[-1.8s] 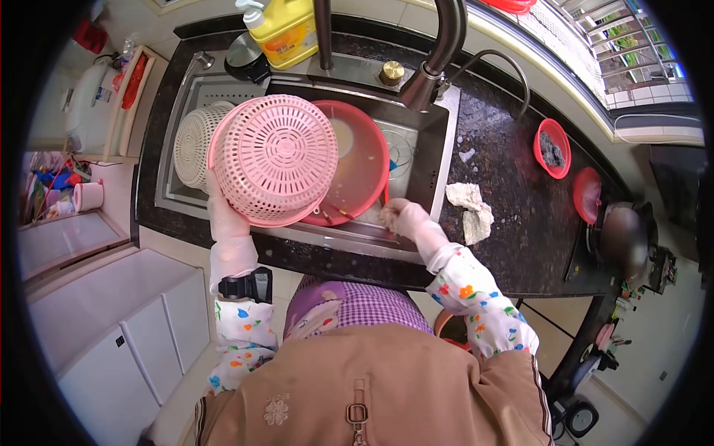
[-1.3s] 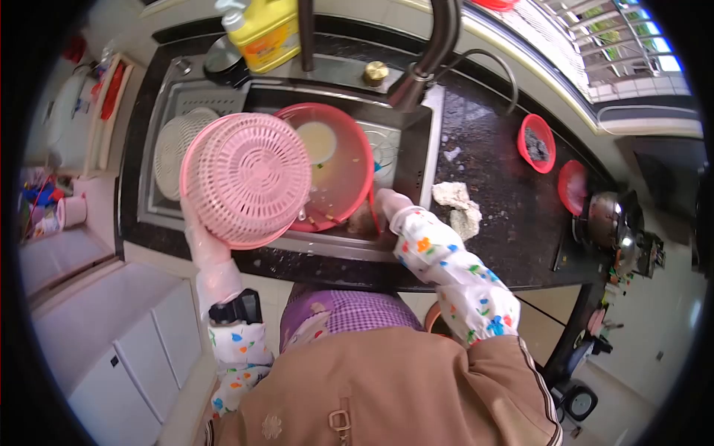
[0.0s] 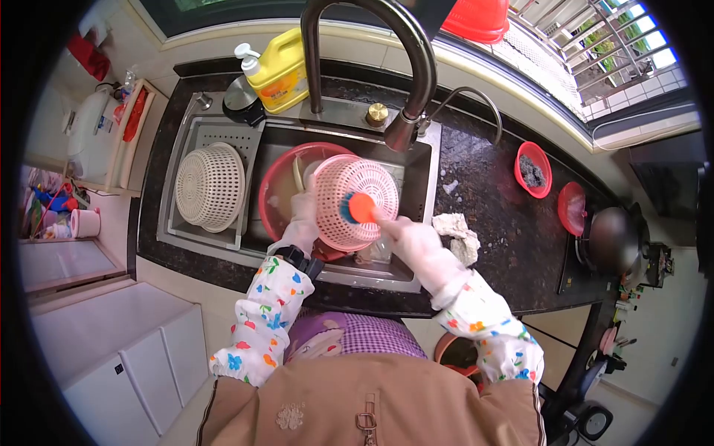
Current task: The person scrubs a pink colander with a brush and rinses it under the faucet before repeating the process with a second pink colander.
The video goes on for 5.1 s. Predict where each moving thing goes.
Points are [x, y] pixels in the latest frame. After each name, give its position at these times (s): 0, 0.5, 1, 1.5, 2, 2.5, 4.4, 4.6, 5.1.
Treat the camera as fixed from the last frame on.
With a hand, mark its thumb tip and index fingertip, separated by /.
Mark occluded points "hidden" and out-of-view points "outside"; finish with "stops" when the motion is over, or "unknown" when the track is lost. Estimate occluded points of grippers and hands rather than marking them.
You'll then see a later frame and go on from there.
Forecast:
pink plastic colander: [354, 202] [351, 201] [363, 203] [357, 172] [325, 222] [308, 186] [291, 197] [293, 195] [342, 190]
orange dish brush with blue bristles: [374, 214] [380, 177] [406, 172] [369, 215] [389, 190] [382, 211] [383, 186] [397, 201] [372, 243]
dark metal gooseneck faucet: [409, 33] [409, 33] [409, 33] [409, 33] [409, 33] [409, 33] [409, 33] [409, 33] [381, 6]
left hand: [315, 174]/[316, 193] [313, 173]/[321, 191] [329, 183]/[338, 197] [338, 184]/[334, 191] [295, 201]/[299, 212] [248, 186]/[270, 173] [233, 201]/[250, 188] [231, 200]/[248, 186] [282, 182]/[304, 177]
right hand: [386, 229]/[379, 218] [389, 187]/[391, 200] [410, 185]/[415, 194] [395, 230]/[390, 211] [411, 201]/[394, 184] [387, 226]/[382, 209] [382, 188]/[386, 193] [396, 206]/[393, 212] [425, 122]/[412, 104]

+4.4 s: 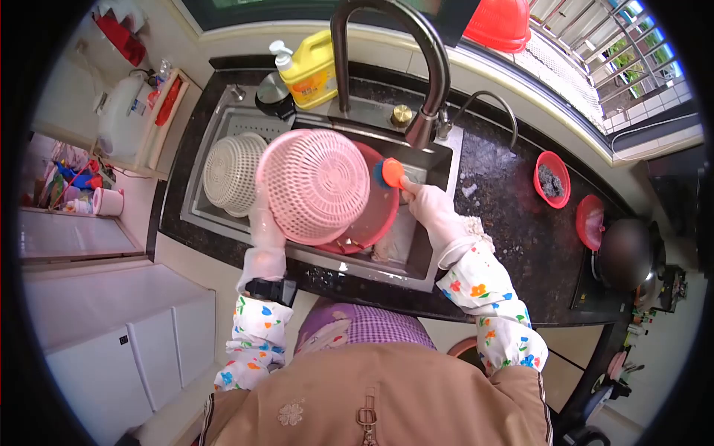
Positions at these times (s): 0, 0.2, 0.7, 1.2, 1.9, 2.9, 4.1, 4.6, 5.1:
pink plastic colander: [314, 185] [316, 183] [363, 184] [351, 185] [369, 190] [368, 174] [355, 196] [339, 182] [363, 168]
orange dish brush with blue bristles: [400, 180] [415, 198] [387, 232] stops
dark metal gooseneck faucet: [424, 33] [424, 33] [398, 10] [353, 26] stops
left hand: [258, 183]/[276, 174] [256, 182]/[274, 172] [307, 172]/[328, 169] [306, 174]/[331, 175] [339, 166]/[349, 176] [331, 171]/[318, 157] [325, 160]/[328, 172] [289, 174]/[307, 179] [311, 176]/[326, 173]
right hand: [401, 185]/[405, 190] [415, 205]/[412, 212] [442, 120]/[430, 103] [390, 109]/[396, 108] [373, 159]/[369, 155] [413, 148]/[406, 149] [335, 182]/[338, 167] [377, 162]/[378, 149] [412, 171]/[403, 168]

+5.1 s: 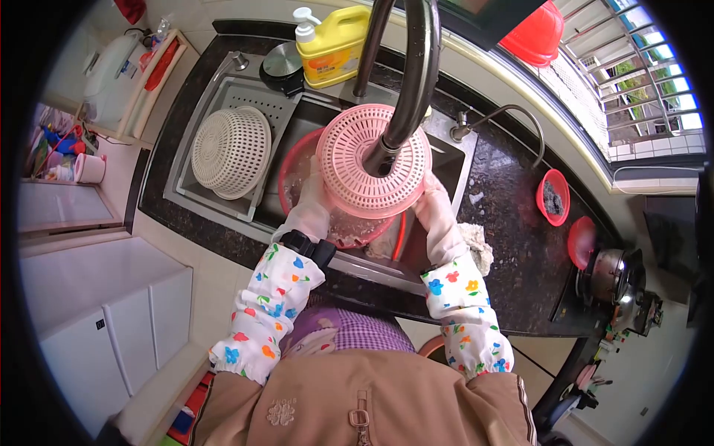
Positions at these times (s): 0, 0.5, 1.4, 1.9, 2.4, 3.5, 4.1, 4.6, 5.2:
pink plastic colander: [373, 161] [367, 151] [389, 167] [354, 176] [341, 174] [282, 151] [221, 147] [250, 155] [250, 155]
left hand: [312, 162]/[328, 160] [318, 149]/[328, 154] [358, 170]/[336, 145] [382, 221]/[388, 175] [283, 190]/[274, 166] [221, 171]/[235, 160] [193, 184]/[198, 174] [201, 211]/[207, 204] [341, 185]/[351, 185]
right hand: [427, 173]/[417, 168] [418, 150]/[407, 147] [436, 177]/[425, 171] [411, 173]/[398, 170] [394, 171]/[386, 168] [416, 117]/[421, 107] [412, 127]/[425, 106] [459, 214]/[457, 207] [418, 251]/[419, 247]

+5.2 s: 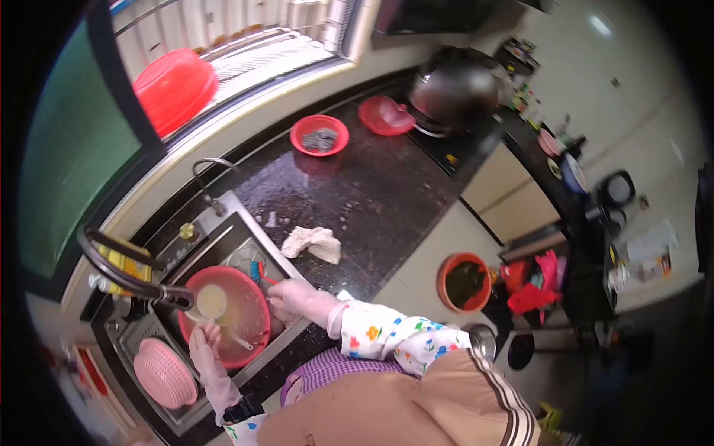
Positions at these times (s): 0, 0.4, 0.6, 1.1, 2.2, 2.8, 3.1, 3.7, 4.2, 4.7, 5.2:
pink plastic colander: [548, 143] [548, 143] [548, 143] [548, 143] [548, 143] [548, 143] [549, 143] [517, 153] [445, 164] [357, 280] [276, 351]
left hand: [198, 329]/[204, 321] [215, 323]/[221, 317] [214, 309]/[221, 303] [239, 303]/[241, 293] [436, 139]/[435, 140] [460, 119]/[461, 121] [470, 122]/[469, 125] [476, 142]/[473, 144] [479, 210]/[457, 208] [422, 302]/[410, 299] [310, 355]/[302, 344]
right hand: [275, 300]/[275, 296] [316, 293]/[313, 289] [318, 298]/[314, 292] [398, 254]/[388, 257] [519, 168]/[512, 166] [551, 148]/[543, 149] [553, 147]/[546, 148] [528, 153]/[522, 154] [473, 164]/[467, 173] [383, 257]/[383, 266] [316, 322]/[315, 329]

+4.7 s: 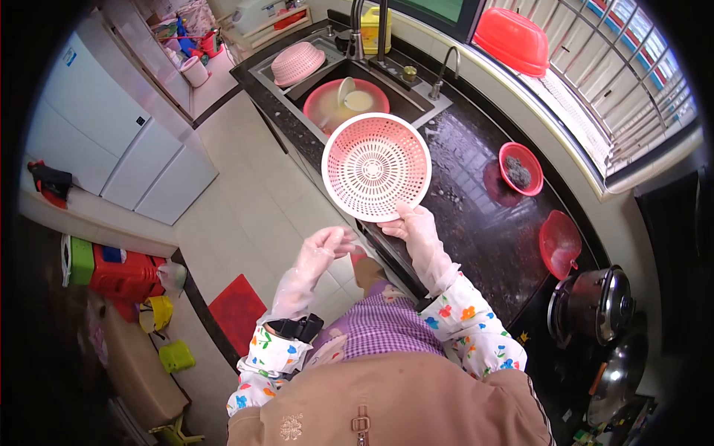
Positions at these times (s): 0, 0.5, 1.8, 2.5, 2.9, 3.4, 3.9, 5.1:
pink plastic colander: [376, 167] [317, 105] [320, 66] [328, 70] [332, 78] [330, 92] [335, 96] [338, 76]
beige dishcloth: hidden hidden [356, 171] [352, 82] [354, 93] [344, 70] [345, 72] [365, 101]
left hand: [343, 229]/[351, 230] [310, 136]/[321, 137] [303, 79]/[307, 80] [317, 86]/[318, 86] [315, 94]/[315, 87] [315, 98]/[321, 102] [318, 98]/[326, 102] [320, 83]/[327, 88]
right hand: [400, 200]/[391, 205] [339, 133]/[333, 142] [353, 171]/[356, 176] [347, 79]/[351, 81] [346, 89]/[352, 89] [336, 75]/[337, 73] [342, 75]/[343, 76] [356, 100]/[360, 96]

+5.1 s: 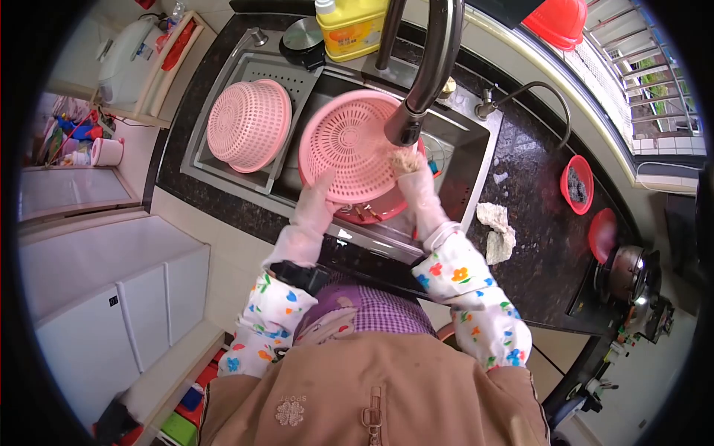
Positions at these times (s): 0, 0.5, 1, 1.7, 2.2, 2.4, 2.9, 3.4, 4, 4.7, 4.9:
pink plastic colander: [357, 147] [374, 160] [382, 174] [383, 157] [377, 169] [377, 209] [395, 198] [404, 202] [407, 207] [411, 222] [403, 216]
beige dishcloth: [405, 162] [379, 173] [388, 153] [365, 207] [385, 217] [397, 202] [405, 194] [449, 186] [464, 172] [441, 173] [451, 182]
left hand: [336, 175]/[343, 167] [351, 191]/[347, 173] [358, 206]/[358, 184] [353, 189]/[348, 170] [344, 189]/[346, 173] [360, 193]/[357, 172] [388, 180]/[390, 178] [395, 172]/[391, 184] [382, 161]/[388, 177] [397, 172]/[401, 184] [369, 169]/[380, 177]
right hand: [392, 165]/[392, 152] [388, 171]/[378, 141] [378, 160]/[377, 159] [365, 207]/[359, 190] [393, 226]/[381, 212] [402, 209]/[388, 196] [408, 193]/[411, 162] [444, 188]/[436, 162] [473, 160]/[462, 154] [439, 196]/[432, 164] [444, 188]/[442, 170]

